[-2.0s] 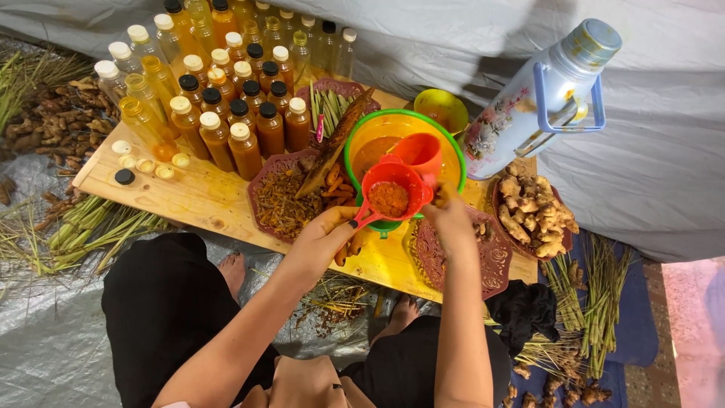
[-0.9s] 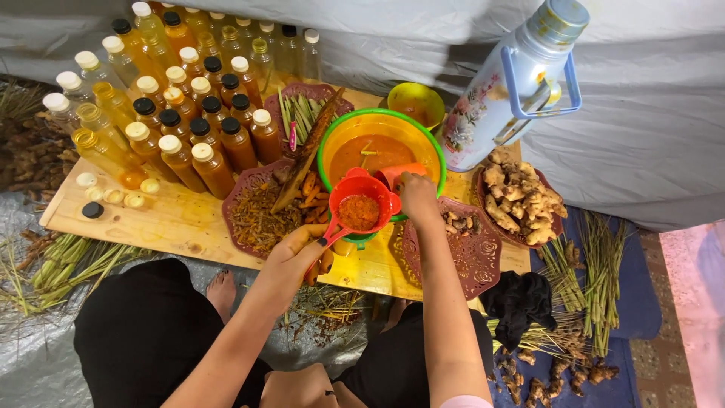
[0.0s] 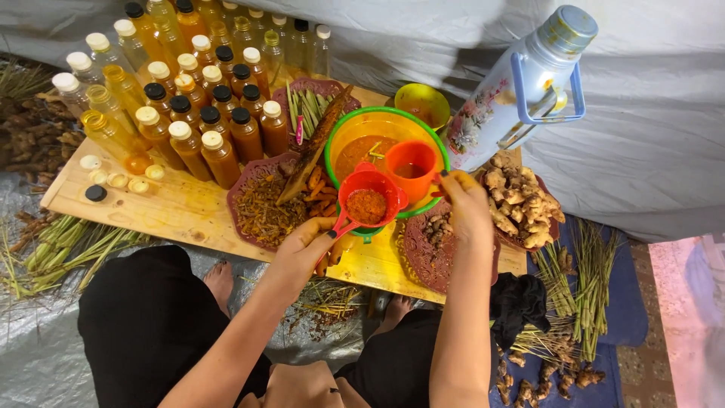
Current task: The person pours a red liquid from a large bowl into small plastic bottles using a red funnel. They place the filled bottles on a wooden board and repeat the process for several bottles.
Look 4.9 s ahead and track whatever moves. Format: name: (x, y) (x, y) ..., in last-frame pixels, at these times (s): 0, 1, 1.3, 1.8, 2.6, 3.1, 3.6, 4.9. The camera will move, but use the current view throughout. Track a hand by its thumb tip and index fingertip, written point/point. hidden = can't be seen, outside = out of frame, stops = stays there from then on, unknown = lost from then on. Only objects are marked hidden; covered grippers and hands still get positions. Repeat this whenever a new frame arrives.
red-orange plastic cup: (411, 169) (409, 178) (405, 177) (429, 155) (403, 171) (412, 173) (410, 181) (409, 171)
right hand: (441, 173)/(437, 176) (423, 194)/(424, 197) (417, 194)/(416, 198) (459, 172)/(453, 180) (402, 186)/(406, 188) (393, 187)/(403, 189) (386, 193)/(396, 194) (428, 188)/(427, 191)

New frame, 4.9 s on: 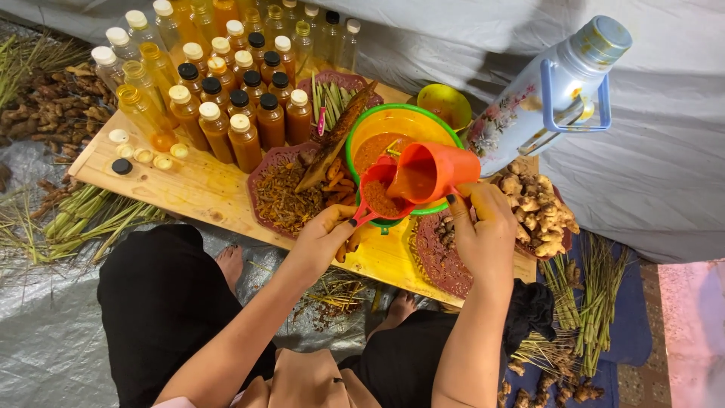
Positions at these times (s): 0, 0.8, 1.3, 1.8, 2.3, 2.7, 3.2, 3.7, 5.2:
red-orange plastic cup: (436, 172) (434, 166) (435, 157) (425, 158) (428, 176) (428, 177) (412, 171) (442, 160) (435, 150)
right hand: (453, 191)/(452, 194) (464, 188)/(456, 189) (446, 182)/(446, 174) (447, 178)/(440, 183) (430, 190)/(428, 190) (431, 193)/(425, 192) (428, 186)/(427, 182) (473, 182)/(469, 185) (454, 182)/(453, 179)

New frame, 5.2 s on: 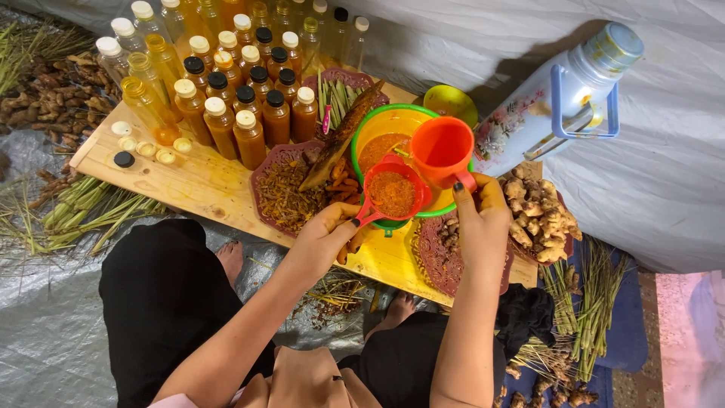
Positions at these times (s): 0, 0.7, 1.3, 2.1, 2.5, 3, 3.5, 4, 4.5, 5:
red-orange plastic cup: (443, 151) (444, 144) (431, 183) (413, 175) (444, 161) (443, 172) (442, 172) (445, 170) (462, 156) (434, 178)
right hand: (461, 184)/(460, 180) (446, 181)/(454, 170) (428, 194)/(426, 191) (433, 193)/(429, 190) (475, 180)/(467, 181) (459, 194)/(458, 195) (450, 199)/(447, 198) (457, 205)/(447, 207) (488, 187)/(485, 183) (429, 189)/(428, 188)

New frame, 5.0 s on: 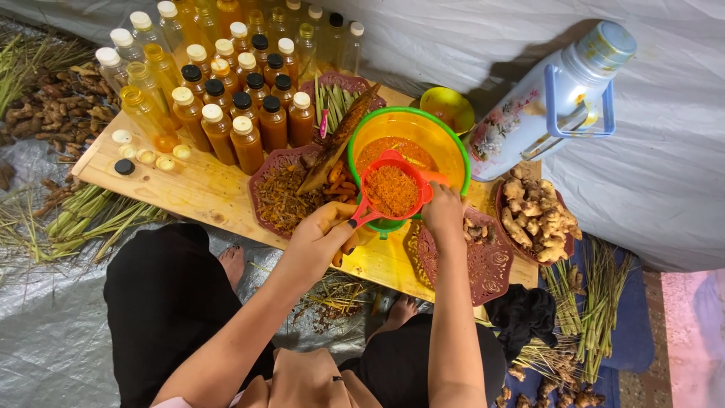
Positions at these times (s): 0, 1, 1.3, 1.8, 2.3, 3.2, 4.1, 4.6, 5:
red plastic strainer: (392, 188) (388, 189) (387, 191) (389, 195) (386, 194) (388, 192) (390, 193) (411, 172) (405, 126)
red-orange plastic cup: (433, 180) (416, 177) (430, 163) (441, 174) (439, 176) (435, 170) (436, 175) (432, 196) (457, 170)
left hand: (350, 224)/(363, 212) (347, 225)/(360, 213) (348, 227)/(362, 216) (354, 230)/(366, 217) (352, 229)/(364, 216) (351, 228)/(364, 215) (352, 229)/(363, 215) (372, 207)/(382, 194) (385, 159)/(380, 136)
right hand: (428, 191)/(427, 190) (425, 189)/(421, 193) (458, 178)/(449, 182) (465, 197)/(461, 197) (455, 200)/(454, 200) (436, 191)/(435, 186) (434, 196)/(433, 196) (448, 188)/(446, 189) (474, 189)/(471, 190)

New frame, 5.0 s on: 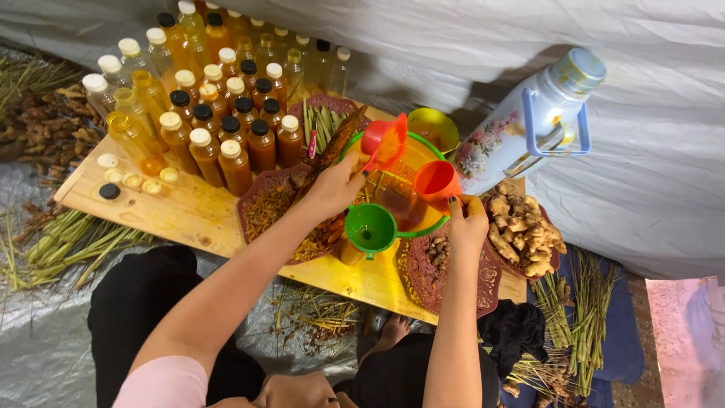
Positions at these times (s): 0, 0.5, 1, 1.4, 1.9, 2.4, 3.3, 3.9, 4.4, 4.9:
red plastic strainer: (385, 142) (391, 165) (370, 184) (375, 141) (482, 209) (506, 257) (475, 270) stops
red-orange plastic cup: (437, 182) (447, 181) (449, 182) (450, 181) (480, 229) (489, 270) (474, 282) stops
green plastic funnel: (370, 228) (370, 228) (370, 228) (370, 228) (370, 228) (370, 228) (370, 228) (379, 232) (510, 263) (500, 264)
left hand: (367, 174)/(362, 152) (349, 186)/(352, 187) (327, 208)/(341, 200) (343, 178)/(351, 173) (420, 236)/(427, 230) (408, 278)/(416, 257) (180, 189)/(165, 173) (190, 188)/(179, 179) (191, 192)/(183, 178) (179, 197)/(176, 183)
right hand: (455, 200)/(452, 201) (458, 199)/(456, 201) (460, 199)/(457, 202) (467, 197)/(462, 199) (488, 229)/(486, 230) (513, 273)/(517, 276) (531, 298)/(547, 288) (405, 235)/(405, 224) (530, 279)/(532, 270) (525, 284)/(535, 280)

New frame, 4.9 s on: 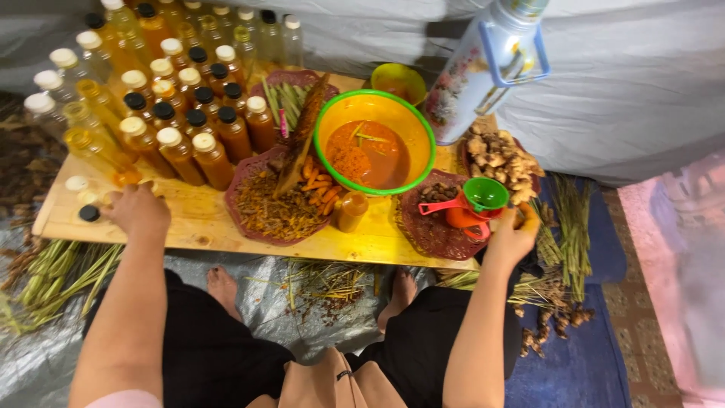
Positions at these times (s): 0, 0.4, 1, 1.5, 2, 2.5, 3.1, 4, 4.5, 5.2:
small plastic bottle: (351, 212) (351, 212) (351, 212) (340, 212) (348, 208) (345, 210) (345, 212) (357, 224) (267, 198) (210, 183)
white bottle cap: (150, 182) (153, 184) (207, 177) (333, 204) (353, 195) (353, 193) (351, 194) (350, 210) (235, 178) (182, 166)
left hand: (154, 204)/(146, 190) (163, 192)/(156, 187) (220, 191)/(218, 182) (336, 205)/(338, 205) (353, 223)/(347, 195) (361, 220)/(348, 198) (360, 221)/(350, 198) (354, 239)/(355, 205) (286, 204)/(265, 181) (235, 183)/(198, 173)
right hand: (512, 211)/(520, 206) (517, 210)/(524, 207) (452, 211)/(449, 204) (337, 218)/(340, 191) (363, 211)/(358, 192) (356, 210)/(353, 195) (354, 209)/(362, 195) (352, 215)/(364, 208) (385, 198)/(389, 186) (384, 188)/(386, 181)

